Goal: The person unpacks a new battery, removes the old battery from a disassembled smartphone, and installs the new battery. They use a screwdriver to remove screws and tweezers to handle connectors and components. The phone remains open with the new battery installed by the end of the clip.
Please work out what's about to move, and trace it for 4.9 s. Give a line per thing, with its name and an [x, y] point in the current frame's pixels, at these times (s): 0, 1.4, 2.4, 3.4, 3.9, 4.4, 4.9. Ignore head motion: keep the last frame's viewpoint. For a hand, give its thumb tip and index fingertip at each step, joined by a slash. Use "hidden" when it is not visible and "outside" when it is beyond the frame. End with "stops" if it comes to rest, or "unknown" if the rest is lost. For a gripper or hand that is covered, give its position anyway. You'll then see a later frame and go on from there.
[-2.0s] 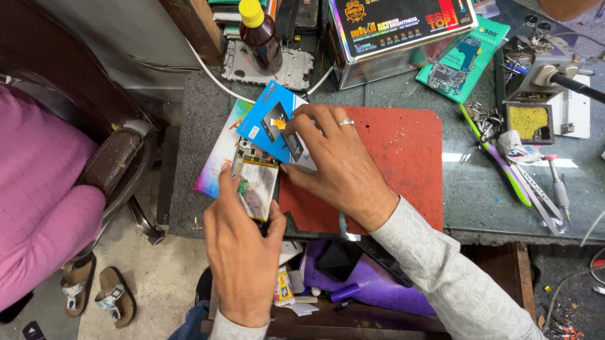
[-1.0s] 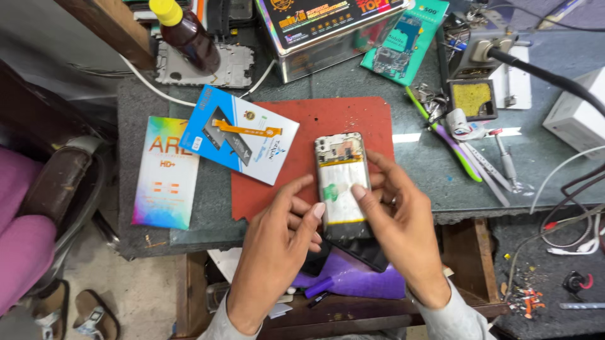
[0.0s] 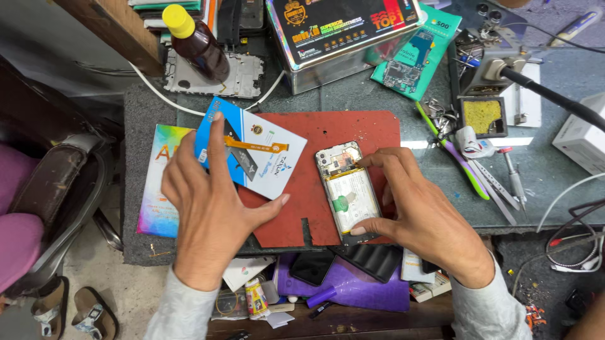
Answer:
old white battery with green tab: [352, 200] [404, 172] [405, 159] [419, 183] stops
blue outer battery box: [251, 149] [233, 162] [242, 170] [274, 245] [297, 235] [287, 227] [287, 232]
orange flex cable: [255, 146] [254, 164] [318, 151] stops
left hand: [286, 201]/[214, 119] [243, 175]/[237, 166] [277, 115]/[246, 79] [227, 258]/[249, 224] [306, 293]/[303, 184] [303, 279]/[306, 188] [296, 283]/[318, 201]
right hand: [355, 230]/[362, 158] [418, 157]/[427, 139] [396, 172]/[397, 165] [341, 243]/[326, 226] [371, 233]/[372, 196] [349, 252]/[340, 215] [354, 250]/[341, 221]

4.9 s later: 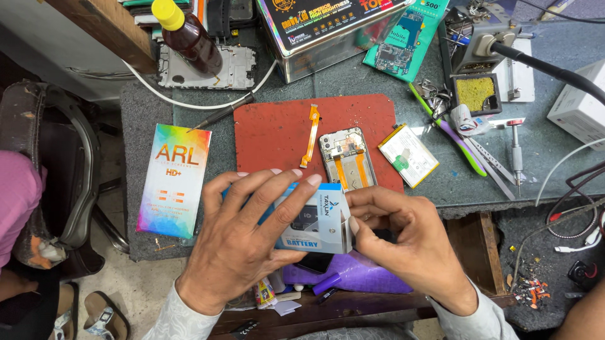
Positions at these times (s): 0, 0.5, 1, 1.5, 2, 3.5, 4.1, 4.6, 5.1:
blue outer battery box: [286, 217] [284, 216] [294, 226] [288, 220] [282, 222] [280, 211] [274, 204] [282, 199] [286, 190]
left hand: [298, 266]/[313, 182] [299, 257]/[317, 185] [310, 265]/[300, 191] [306, 252]/[302, 198] [302, 265]/[303, 193] [326, 233]/[305, 219] [302, 215]/[311, 212] [316, 226]/[304, 178] [321, 223]/[310, 163]
right hand: [353, 229]/[338, 203] [343, 223]/[348, 190] [360, 229]/[360, 207] [339, 236]/[340, 210] [338, 230]/[331, 216] [341, 240]/[348, 220] [345, 253]/[338, 226] [349, 244]/[343, 228] [351, 234]/[349, 216]

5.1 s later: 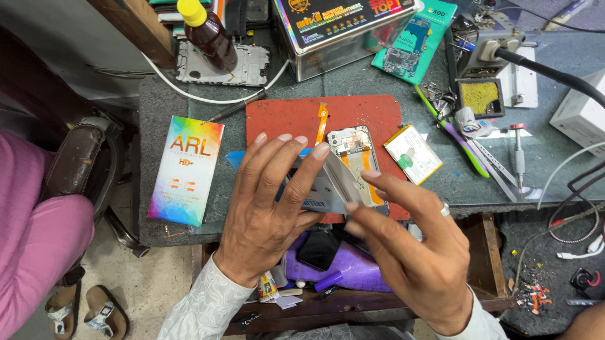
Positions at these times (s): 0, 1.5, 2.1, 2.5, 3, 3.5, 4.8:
blue outer battery box: [298, 181] [344, 181] [368, 309] [283, 269] [228, 278] [227, 244] [249, 221]
left hand: [329, 215]/[324, 153] [315, 248]/[272, 145] [215, 299]/[302, 185] outside/[259, 196] [198, 297]/[173, 178] [159, 245]/[177, 156] [230, 197]/[203, 162]
right hand: [359, 224]/[358, 205] [400, 193]/[388, 185] [347, 203]/[302, 193] [342, 196]/[283, 202] [330, 213]/[283, 205] [318, 238]/[312, 212] [321, 251]/[317, 228]

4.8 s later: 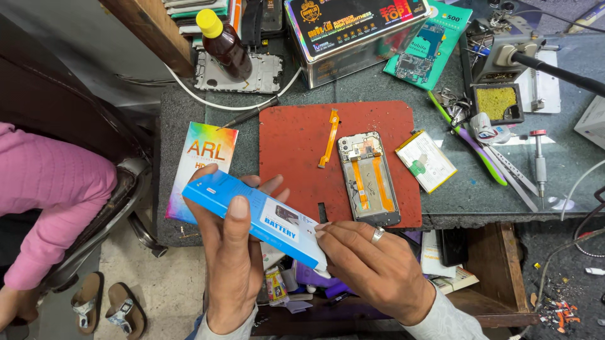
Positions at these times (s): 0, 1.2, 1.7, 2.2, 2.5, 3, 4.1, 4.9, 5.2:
blue outer battery box: [255, 222] [225, 161] [238, 156] stops
white inner battery box: hidden [384, 212] [379, 183] [340, 197] [328, 191] [334, 192] [329, 196] [320, 223] [251, 156]
translucent battery sleeve: hidden hidden hidden hidden hidden hidden [344, 188] [368, 215] [417, 189]
left hand: [239, 199]/[216, 167] [209, 130]/[172, 96] [326, 206]/[276, 149] [342, 213]/[313, 146] [288, 178]/[317, 150] [292, 178]/[316, 142] [284, 213]/[307, 179] [337, 248]/[299, 165] [285, 180]/[219, 112]
right hand: [328, 255]/[324, 232] [425, 230]/[420, 208] [409, 222]/[426, 193] [379, 268]/[378, 211] [379, 254]/[386, 222] [391, 230]/[398, 200] [403, 228]/[402, 192] [381, 229]/[374, 185] [424, 199]/[423, 174]

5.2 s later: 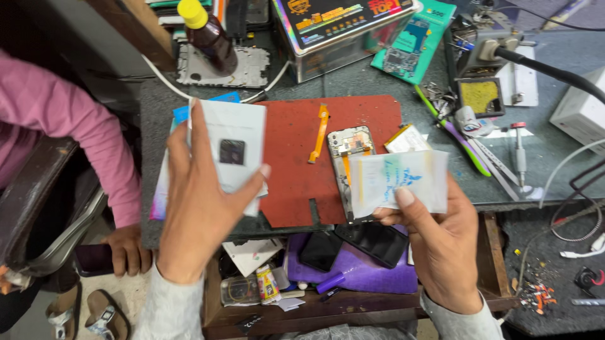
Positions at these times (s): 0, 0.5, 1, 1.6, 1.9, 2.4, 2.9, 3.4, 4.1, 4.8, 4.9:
white inner battery box: [228, 154] [181, 160] [181, 160] [109, 145] [245, 127] [257, 134] stops
translucent battery sleeve: [398, 182] [372, 209] [359, 284] [325, 283] [328, 284] [319, 263] [273, 303] [294, 269] [293, 257] [292, 243] [292, 243]
new silver battery with green tab: hidden hidden hidden hidden hidden hidden [360, 263] [359, 253] [344, 247] stops
left hand: [265, 177]/[191, 107] [336, 210]/[325, 213] [214, 180]/[197, 157] [114, 181]/[107, 141] [204, 192]/[225, 155] [301, 268]/[280, 269] [251, 293]/[233, 299] [295, 268]/[275, 239] [345, 250]/[346, 234] [346, 254]/[343, 231] [345, 255]/[342, 232]
right hand: [405, 192]/[404, 167] [390, 217]/[370, 193] [373, 263]/[347, 238] [340, 263]/[330, 254] [343, 262]/[334, 253] [363, 243]/[329, 235] [364, 271]/[362, 247] [364, 263]/[373, 229] [372, 241]/[368, 233] [362, 242]/[381, 224] [362, 242]/[383, 227]

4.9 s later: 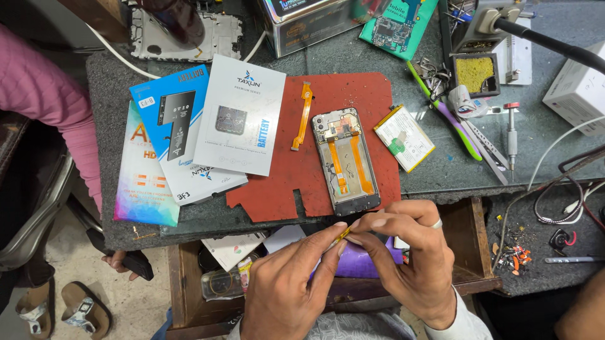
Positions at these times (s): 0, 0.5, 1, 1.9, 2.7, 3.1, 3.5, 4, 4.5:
new silver battery with green tab: [338, 239] [332, 249] [333, 246] [335, 247] [319, 253] [320, 255] [330, 241] [329, 234] [329, 235]
small white tape strip: hidden hidden [357, 225] [358, 236] [470, 175] [463, 175] [455, 175] stops
left hand: [341, 249]/[338, 224] [345, 249]/[340, 231] [340, 241]/[333, 230] [349, 244]/[347, 224] [311, 234]/[315, 226] [312, 237]/[316, 231] [315, 218]/[322, 200] [324, 216]/[335, 207] [328, 214]/[331, 208]
right hand: [359, 233]/[384, 221] [372, 240]/[379, 249] [369, 248]/[402, 246] [352, 248]/[363, 240] [466, 192]/[474, 182] [458, 203]/[465, 179] [415, 226]/[419, 213] [356, 242]/[353, 217] [356, 243]/[352, 214]

